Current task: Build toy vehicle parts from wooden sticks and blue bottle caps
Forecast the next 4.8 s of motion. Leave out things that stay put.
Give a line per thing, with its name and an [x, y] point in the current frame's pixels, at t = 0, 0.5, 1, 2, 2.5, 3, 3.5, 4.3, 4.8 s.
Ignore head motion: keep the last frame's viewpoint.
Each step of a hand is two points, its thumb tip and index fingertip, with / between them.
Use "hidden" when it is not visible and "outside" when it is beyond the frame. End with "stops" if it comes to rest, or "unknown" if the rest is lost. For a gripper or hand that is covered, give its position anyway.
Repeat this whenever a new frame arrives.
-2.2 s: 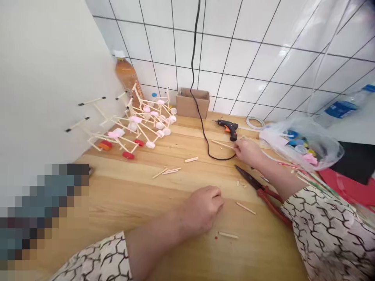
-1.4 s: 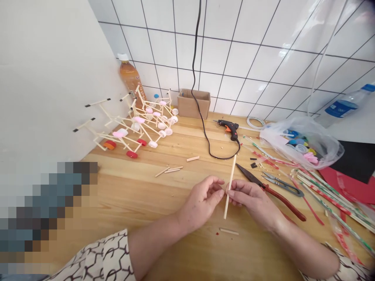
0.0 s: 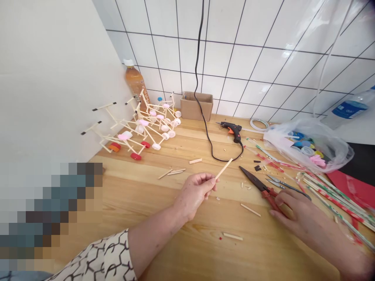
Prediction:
long wooden stick: [220, 173] [218, 169] [218, 166] [228, 185] [231, 186] [230, 187] [234, 195] [232, 198] [231, 198]
red-handled shears: [267, 193] [271, 191] [251, 202] [240, 205] [240, 206] [241, 206] [244, 214] [242, 219] [241, 220]
left hand: [221, 180]/[220, 183] [219, 177]/[218, 180] [217, 174]/[216, 179] [225, 191]/[223, 196] [227, 192]/[225, 198] [226, 193]/[224, 198] [227, 201]/[227, 207] [225, 204]/[225, 209] [223, 204]/[224, 210]
right hand: [271, 208]/[274, 209] [269, 205]/[281, 215] [258, 216]/[247, 217] [251, 228]/[237, 211] [247, 228]/[236, 214] [248, 229]/[244, 209] [251, 240]/[238, 208] [264, 255]/[236, 229] [264, 258]/[235, 232]

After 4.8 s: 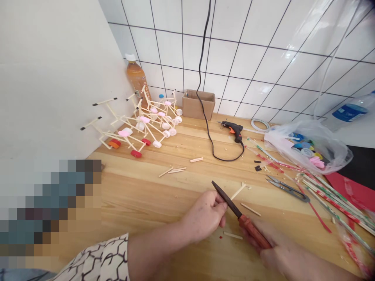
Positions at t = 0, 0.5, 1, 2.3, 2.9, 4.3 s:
long wooden stick: [232, 197] [232, 198] [232, 198] [224, 200] [223, 192] hidden
red-handled shears: [243, 219] [242, 219] [242, 219] [271, 206] [290, 213] [290, 213]
left hand: [224, 204]/[225, 209] [224, 203]/[224, 208] [225, 204]/[224, 209] [227, 200]/[226, 206] [220, 180]/[217, 184] [223, 182]/[220, 189]
right hand: [265, 258]/[235, 232] [264, 258]/[230, 224] [260, 259]/[231, 226] [269, 227]/[268, 222] [286, 218]/[289, 209] [268, 160]/[267, 166]

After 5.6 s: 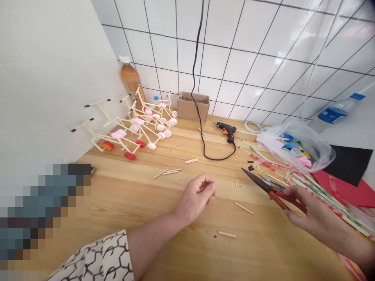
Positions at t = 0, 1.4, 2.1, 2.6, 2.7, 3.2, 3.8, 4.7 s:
long wooden stick: [211, 194] hidden [211, 184] [217, 185] [217, 185] [218, 185] [219, 187] [221, 191]
red-handled shears: [273, 194] [273, 203] stops
small black strip: [250, 162] [250, 162] [250, 162] [250, 162] [249, 160] [256, 157] [231, 187] [221, 191]
left hand: [216, 183]/[214, 189] [216, 182]/[213, 189] [215, 176]/[210, 181] [222, 184]/[216, 189] [222, 185]/[216, 190] [221, 185]/[216, 190] [223, 186]/[219, 191] [226, 192]/[223, 192]
right hand: [286, 207]/[285, 198] [208, 135]/[211, 135] [219, 192]/[223, 200] [255, 161]/[251, 162] [252, 161]/[250, 162] [258, 157]/[257, 159] [234, 185]/[235, 185] [223, 192]/[227, 189]

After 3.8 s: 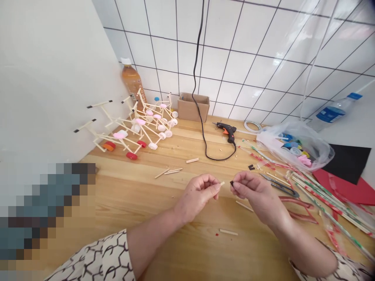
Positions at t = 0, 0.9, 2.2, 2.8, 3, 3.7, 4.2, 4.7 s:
small black strip: [232, 183] [222, 188] [223, 193] [224, 189] [223, 189] [220, 193] [216, 189] [207, 180]
left hand: [224, 184]/[219, 189] [227, 190]/[224, 190] [225, 193]/[227, 194] [224, 187]/[223, 190] [222, 187]/[224, 189] [222, 192]/[222, 193] [220, 187]/[217, 187] [218, 181]/[214, 183]
right hand: [234, 183]/[235, 183] [224, 190]/[228, 187] [224, 192]/[224, 195] [224, 187]/[226, 191] [223, 189]/[225, 193] [223, 189]/[224, 192] [237, 133]/[238, 137] unknown

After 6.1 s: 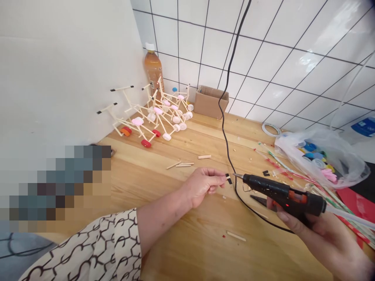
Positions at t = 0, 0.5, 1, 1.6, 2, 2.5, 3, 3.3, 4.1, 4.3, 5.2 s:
black hot glue gun: [288, 198] [277, 198] [274, 197] [273, 197] [273, 197] [274, 196] [291, 160] [271, 136] [241, 135] stops
right hand: [276, 213]/[269, 202] [269, 214]/[260, 197] [269, 214]/[259, 195] [267, 212]/[260, 195] [268, 213]/[263, 196] [269, 212]/[262, 197] [283, 173]/[274, 172] [263, 141]/[268, 143] [242, 140]/[244, 138] [243, 162]/[241, 164] [233, 186]/[234, 190]

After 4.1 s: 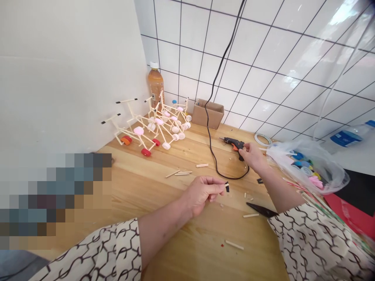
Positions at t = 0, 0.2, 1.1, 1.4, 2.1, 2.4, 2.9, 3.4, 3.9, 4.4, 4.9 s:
long wooden stick: [226, 185] [226, 185] [228, 189] [229, 190] [229, 191] [229, 191] [230, 191] [230, 191] [231, 194] stops
small black strip: [227, 187] [228, 187] [230, 191] [231, 191] [232, 192] [231, 192] [232, 192] [233, 193] stops
left hand: [230, 188]/[226, 188] [231, 187]/[227, 187] [232, 191]/[229, 188] [233, 193]/[229, 190] [233, 194]/[230, 191] [233, 194]/[230, 191] [233, 193]/[232, 190] [231, 192]/[236, 192] [231, 195]/[237, 197] [231, 196]/[236, 195] [230, 195]/[233, 195]
right hand: [237, 149]/[239, 148] [238, 170]/[237, 172] [230, 193]/[231, 197] [232, 195]/[233, 199] [232, 196]/[235, 201] [233, 196]/[236, 202] [232, 196]/[236, 201] [235, 190]/[234, 195] [234, 193]/[234, 198] [233, 196]/[234, 199] [232, 199]/[233, 200]

